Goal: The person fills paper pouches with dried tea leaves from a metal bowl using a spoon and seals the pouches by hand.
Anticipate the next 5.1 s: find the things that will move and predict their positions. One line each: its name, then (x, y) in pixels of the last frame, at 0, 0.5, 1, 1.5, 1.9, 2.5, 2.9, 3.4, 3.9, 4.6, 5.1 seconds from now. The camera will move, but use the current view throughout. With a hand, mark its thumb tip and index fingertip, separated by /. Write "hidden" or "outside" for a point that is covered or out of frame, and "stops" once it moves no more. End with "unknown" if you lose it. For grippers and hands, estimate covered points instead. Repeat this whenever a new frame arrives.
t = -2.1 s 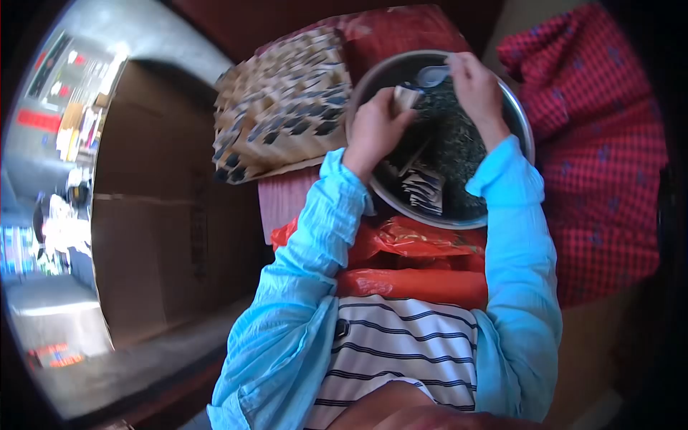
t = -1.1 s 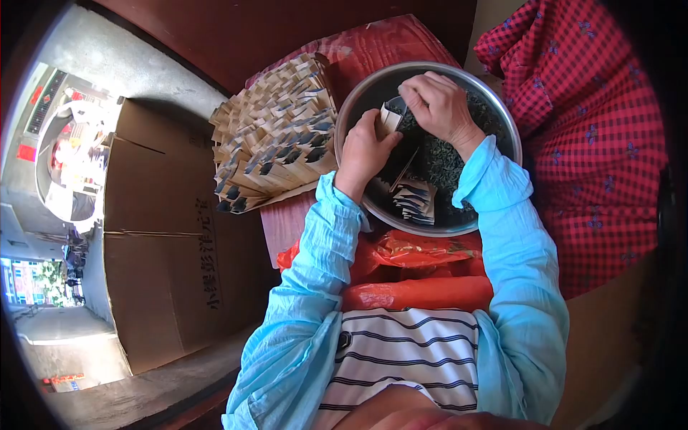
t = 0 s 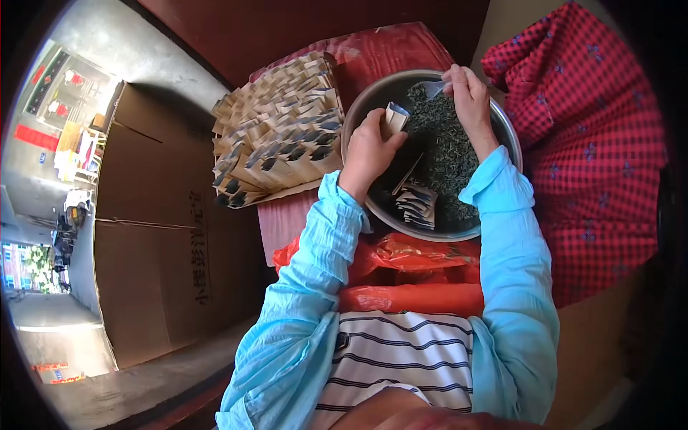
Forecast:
clear plastic spoon: (432, 89) (421, 96) (415, 100) (408, 104) (416, 106) (414, 104) (412, 113) (409, 125) (415, 99) (400, 108) (407, 135)
brown paper pouch: (394, 119) (394, 121) (393, 117) (394, 123) (391, 117) (390, 116) (389, 123) (389, 118) (389, 119) (389, 128) (380, 130)
left hand: (402, 136)/(382, 111) (402, 135)/(383, 113) (402, 133)/(381, 109) (404, 137)/(383, 112) (401, 133)/(381, 109) (399, 131)/(379, 106) (401, 135)/(381, 109) (399, 133)/(378, 105) (398, 131)/(377, 104) (402, 140)/(383, 114) (379, 126)/(367, 95)
right hand: (453, 67)/(445, 79) (430, 84)/(434, 84) (401, 113)/(399, 116) (425, 83)/(425, 86) (424, 92)/(428, 94) (425, 79)/(423, 91) (408, 99)/(411, 94) (413, 114)/(417, 114) (428, 78)/(426, 88) (410, 101)/(413, 98) (409, 123)/(403, 99)

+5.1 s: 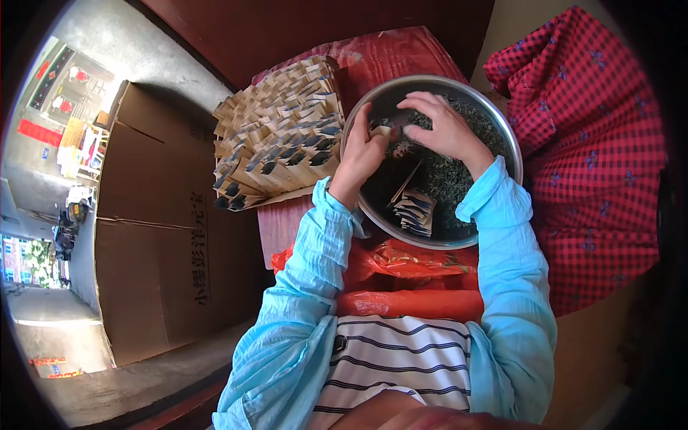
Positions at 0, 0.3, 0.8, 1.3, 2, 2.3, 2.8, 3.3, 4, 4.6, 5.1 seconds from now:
clear plastic spoon: (407, 142) (410, 155) (412, 152) hidden hidden hidden hidden (412, 102) (394, 95) hidden hidden
brown paper pouch: (381, 135) (387, 142) (387, 141) (389, 139) (379, 117) (297, 182) hidden hidden hidden hidden hidden
brown paper pouch: (405, 183) (405, 183) (405, 183) (405, 183) (405, 183) (404, 185) (402, 189) (403, 152) (386, 127) (395, 117) (404, 134)
left hand: (379, 132)/(368, 100) (390, 138)/(380, 108) (389, 128)/(383, 126) (382, 123)/(387, 119) (359, 141)/(353, 124) (435, 280)/(443, 276) (404, 166)/(400, 159) (393, 146)/(397, 119) (372, 114)/(376, 114) (399, 140)/(378, 105) (402, 154)/(392, 122)
right hand: (409, 130)/(404, 105) (396, 138)/(395, 123) (398, 133)/(398, 118) (402, 139)/(400, 124) (402, 101)/(401, 93) (310, 173)/(303, 166) (414, 160)/(414, 152) (419, 118)/(411, 93) (399, 124)/(402, 117) (402, 103)/(403, 116) (407, 133)/(414, 135)

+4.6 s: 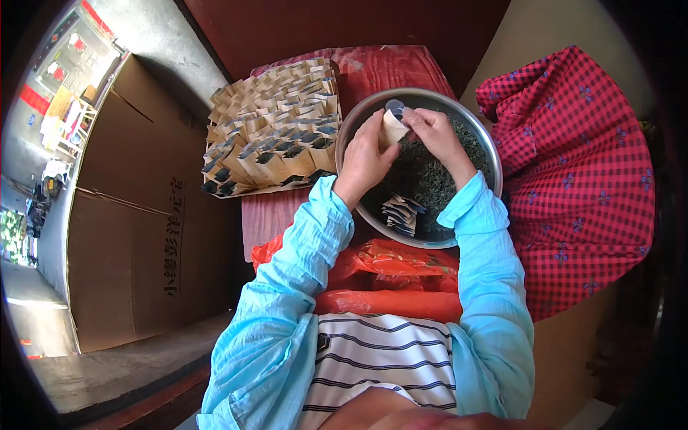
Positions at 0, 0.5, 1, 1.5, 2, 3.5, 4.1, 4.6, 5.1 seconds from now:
clear plastic spoon: hidden hidden hidden (407, 131) (400, 140) hidden (412, 133) (402, 163) (396, 127)
brown paper pouch: (393, 125) (397, 142) (398, 150) (388, 134) (385, 132) (387, 142) (385, 138) (383, 137) (386, 141)
left hand: (395, 146)/(380, 111) (394, 160)/(389, 129) (396, 163)/(393, 142) (394, 147)/(382, 119) (390, 142)/(377, 117) (392, 152)/(385, 135) (389, 147)/(380, 126) (390, 143)/(377, 115) (394, 149)/(379, 119)
right hand: (404, 112)/(401, 124) (401, 141)/(406, 145) (402, 147)/(406, 155) (408, 135)/(402, 133) (409, 130)/(404, 125) (392, 130)/(395, 128) (419, 111)/(421, 112) (404, 134)/(404, 144) (408, 114)/(409, 110)

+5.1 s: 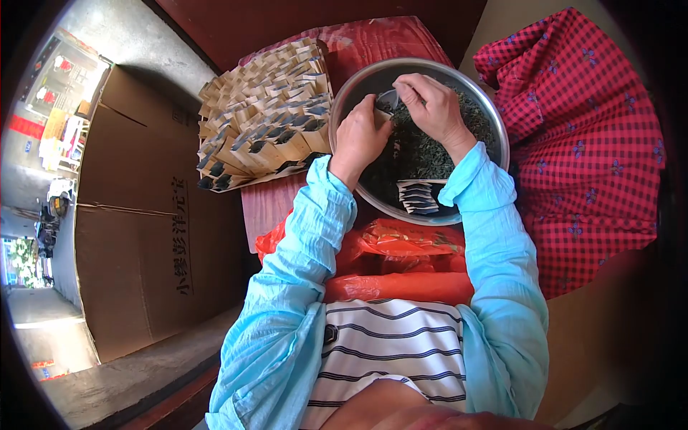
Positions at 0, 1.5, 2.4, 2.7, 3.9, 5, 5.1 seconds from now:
clear plastic spoon: (388, 100) hidden (396, 127) (396, 127) (396, 127) hidden hidden
brown paper pouch: (382, 116) (380, 121) (379, 134) (385, 155) (305, 128) hidden hidden
small bunch of brown paper pouches: hidden hidden hidden hidden hidden (423, 135) (413, 119)
left hand: (390, 123)/(372, 94) (387, 121)/(374, 96) (377, 118)/(368, 83) (382, 120)/(376, 83) (302, 120)/(290, 101) (420, 156)/(416, 109) (411, 142)/(401, 94)
right hand: (400, 85)/(401, 81) (382, 107)/(384, 103) (404, 109)/(395, 93) (392, 132)/(380, 116) (315, 166)/(319, 165) (430, 137)/(436, 133) (413, 122)/(420, 121)

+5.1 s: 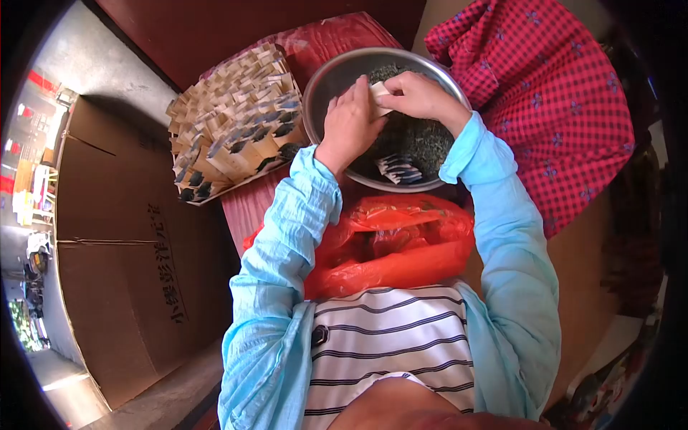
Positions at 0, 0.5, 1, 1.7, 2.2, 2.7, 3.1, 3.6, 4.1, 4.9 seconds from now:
clear plastic spoon: hidden hidden (371, 105) (350, 139) (371, 64) (382, 76) (381, 80) hidden hidden (375, 74)
small bunch of brown paper pouches: (380, 99) (350, 99) (349, 93) (338, 93) (343, 94) (352, 99) (356, 103) (351, 99) (342, 96) (343, 106)
left hand: (381, 121)/(366, 77) (365, 112)/(345, 89) (368, 100)/(350, 84) (354, 103)/(337, 78) (358, 108)/(339, 83) (361, 114)/(343, 86) (363, 118)/(345, 91) (364, 113)/(342, 91) (356, 108)/(337, 88) (357, 113)/(338, 93)
right hand: (380, 101)/(386, 100) (376, 102)/(373, 101) (379, 92)/(374, 89) (358, 120)/(354, 121) (389, 52)/(384, 55) (387, 65)/(385, 66) (387, 67)/(386, 67) (362, 72)/(363, 69) (362, 127)/(355, 121) (388, 45)/(380, 58)

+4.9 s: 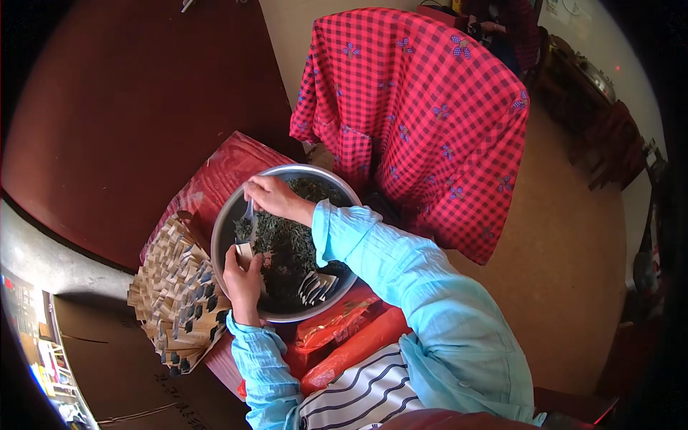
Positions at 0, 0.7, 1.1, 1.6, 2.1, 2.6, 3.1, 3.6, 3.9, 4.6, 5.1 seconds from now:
clear plastic spoon: (248, 220) hidden hidden hidden (241, 228) (238, 230) (253, 241) (265, 254) (248, 224) (251, 221) (254, 220)
small bunch of brown paper pouches: (244, 256) (246, 258) (244, 257) (245, 256) (240, 254) (242, 255) (229, 251) (229, 254) (247, 256) (239, 260) (244, 262)
left hand: (257, 256)/(235, 246) (261, 255)/(243, 246) (259, 254)/(241, 247) (259, 256)/(242, 248) (251, 255)/(230, 242) (253, 254)/(235, 240) (245, 250)/(228, 242) (245, 254)/(222, 240) (260, 259)/(236, 243) (247, 267)/(231, 244) (252, 261)/(235, 242)
right hand: (245, 185)/(248, 199) (233, 244)/(243, 238) (233, 243)/(239, 237) (232, 232)/(238, 227) (240, 200)/(243, 207) (237, 207)/(243, 205) (248, 229)/(247, 224) (250, 228)/(256, 233) (242, 181)/(250, 194) (264, 240)/(261, 239) (253, 187)/(254, 196)

